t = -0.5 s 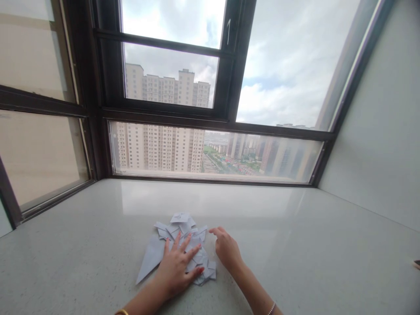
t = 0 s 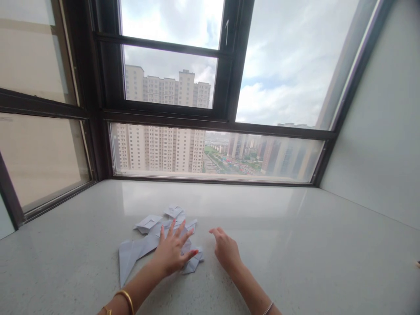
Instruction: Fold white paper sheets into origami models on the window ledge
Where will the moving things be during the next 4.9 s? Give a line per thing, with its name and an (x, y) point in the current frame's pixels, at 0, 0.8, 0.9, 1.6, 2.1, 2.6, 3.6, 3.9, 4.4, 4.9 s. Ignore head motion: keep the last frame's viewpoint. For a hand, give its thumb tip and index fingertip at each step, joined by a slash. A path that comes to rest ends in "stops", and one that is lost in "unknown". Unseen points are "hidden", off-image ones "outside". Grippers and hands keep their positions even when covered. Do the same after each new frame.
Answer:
white paper airplane: (129, 258) (79, 277) stops
white paper throwing stars: (192, 259) (155, 255) (155, 255) (132, 248) (142, 250) stops
left hand: (196, 253)/(194, 231) (181, 221)/(177, 212) (183, 220)/(180, 209) (166, 243)/(168, 231) (184, 254)/(183, 239) (190, 265)/(192, 247) stops
right hand: (222, 243)/(209, 234) (221, 245)/(210, 234) (221, 244)/(210, 234) (221, 244)/(210, 234) (218, 242)/(210, 232) (198, 248)/(196, 234) (199, 250)/(195, 237) stops

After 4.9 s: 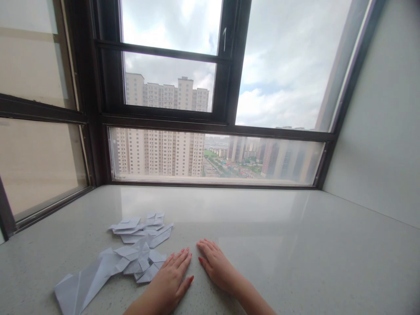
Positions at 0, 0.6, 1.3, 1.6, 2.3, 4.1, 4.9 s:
white paper boat: (161, 238) (161, 238) (161, 238) (161, 238) (161, 238) (186, 254) (185, 250)
white paper airplane: (70, 293) (70, 293) (70, 293) (70, 293) (70, 293) (144, 246) (139, 253)
white paper throwing stars: (141, 261) (141, 261) (141, 261) (141, 261) (141, 261) (181, 297) (182, 302)
right hand: (201, 259)/(196, 247) (200, 259)/(196, 246) (200, 259)/(195, 246) (200, 260)/(196, 246) (200, 259)/(196, 246) (208, 249)/(200, 239) (193, 260)/(198, 256)

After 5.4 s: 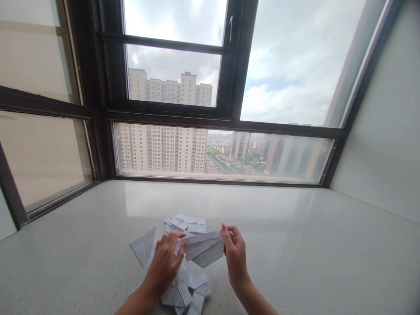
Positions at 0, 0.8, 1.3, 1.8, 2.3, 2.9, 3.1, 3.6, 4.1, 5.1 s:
white paper boat: (203, 242) (206, 237) (191, 245) (181, 238) (181, 236) (184, 241) (190, 250) (190, 250) (190, 250) (191, 246)
white paper boat: (207, 256) (201, 260) (201, 260) (197, 259) (197, 263) (201, 242) (195, 241) (194, 240) (193, 243) (191, 243)
left hand: (184, 247)/(188, 239) (191, 256)/(191, 249) (189, 241)/(196, 246) (179, 235)/(182, 237) (177, 233)/(181, 231) (190, 246)/(195, 237) (196, 256)/(200, 253) (191, 248)/(199, 246) (190, 245)/(197, 239) (189, 242)/(193, 244)
right hand: (224, 228)/(223, 236) (226, 225)/(224, 228) (208, 233)/(206, 235) (200, 269)/(207, 248) (204, 248)/(205, 246) (213, 232)/(211, 225) (208, 236)/(205, 229) (206, 241)/(202, 234) (205, 242)/(201, 235) (205, 238)/(206, 228)

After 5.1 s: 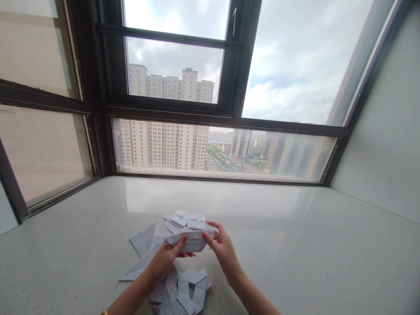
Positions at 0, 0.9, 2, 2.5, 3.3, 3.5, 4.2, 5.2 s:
white paper boat: (190, 242) (191, 242) (205, 226) (205, 226) (206, 226) (212, 219) (199, 232) (193, 240)
white paper boat: (190, 239) (191, 240) (205, 226) (205, 226) (206, 226) (212, 219) (199, 232) hidden
white paper boat: hidden hidden (182, 235) (181, 246) (184, 239) (182, 224) (178, 238) (187, 244)
left hand: (188, 238)/(193, 240) (190, 240)/(195, 239) (182, 249)/(183, 237) (187, 266)/(185, 238) (175, 250)/(187, 241) (179, 234)/(181, 226) (194, 245)/(192, 233) (180, 254)/(193, 226)
right hand: (205, 234)/(206, 224) (203, 235)/(203, 233) (211, 228)/(211, 233) (211, 228)/(212, 234) (213, 228)/(213, 232) (216, 226)/(216, 228) (206, 235)/(205, 231) (201, 240)/(196, 235)

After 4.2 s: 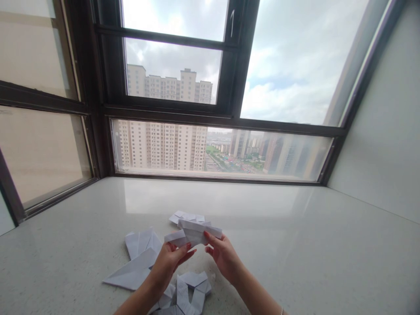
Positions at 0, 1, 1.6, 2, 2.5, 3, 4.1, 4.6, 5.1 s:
white paper boat: (199, 232) (193, 241) (192, 242) (192, 243) (191, 241) (190, 241) (190, 243) (193, 245) (209, 224)
white paper boat: (177, 238) (186, 244) hidden hidden hidden hidden hidden hidden hidden
left hand: (194, 245)/(192, 234) (180, 254)/(192, 226) (190, 242)/(195, 233) (189, 241)/(196, 235) (187, 238)/(195, 235) (188, 237)/(194, 235) (190, 238)/(195, 237) (190, 241)/(198, 240) (172, 224)/(178, 223)
right hand: (206, 235)/(205, 232) (201, 241)/(196, 235) (200, 243)/(194, 238) (198, 243)/(193, 238) (199, 239)/(195, 238) (205, 233)/(201, 246) (206, 233)/(202, 228) (202, 239)/(199, 242) (220, 224)/(221, 226)

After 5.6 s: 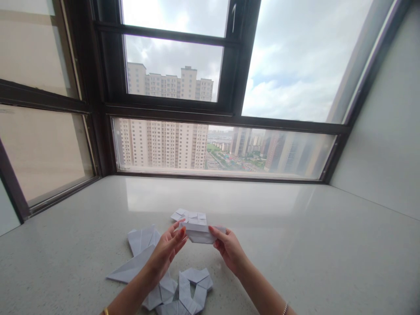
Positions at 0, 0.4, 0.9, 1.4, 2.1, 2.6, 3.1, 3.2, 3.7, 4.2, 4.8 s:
white paper boat: (202, 233) (197, 239) (199, 238) (233, 218) (237, 215) stops
folded white paper square: (198, 219) (198, 219) (198, 219) (198, 219) (198, 219) (198, 219) (198, 219) (197, 220) (188, 226) (176, 240) (176, 242)
folded white paper square: (193, 230) (193, 230) (193, 230) (193, 230) (193, 230) (193, 230) (193, 230) (193, 230) (193, 230) (193, 229) (200, 238)
left hand: (184, 229)/(186, 219) (189, 235)/(190, 232) (191, 237)/(188, 226) (190, 243)/(195, 240) (191, 248)/(199, 250) (192, 249)/(199, 251) (193, 252)/(200, 254) (193, 250)/(200, 254) (183, 229)/(191, 231) (179, 237)/(181, 235) (181, 239)/(183, 237)
right hand: (212, 228)/(212, 233) (206, 232)/(208, 238) (207, 231)/(212, 239) (239, 213)/(242, 219) (244, 213)/(246, 212) (244, 212)/(252, 206) (217, 211)/(218, 210) (202, 225)/(204, 218) (200, 235)/(194, 237) (195, 236)/(194, 228) (207, 249)/(208, 249)

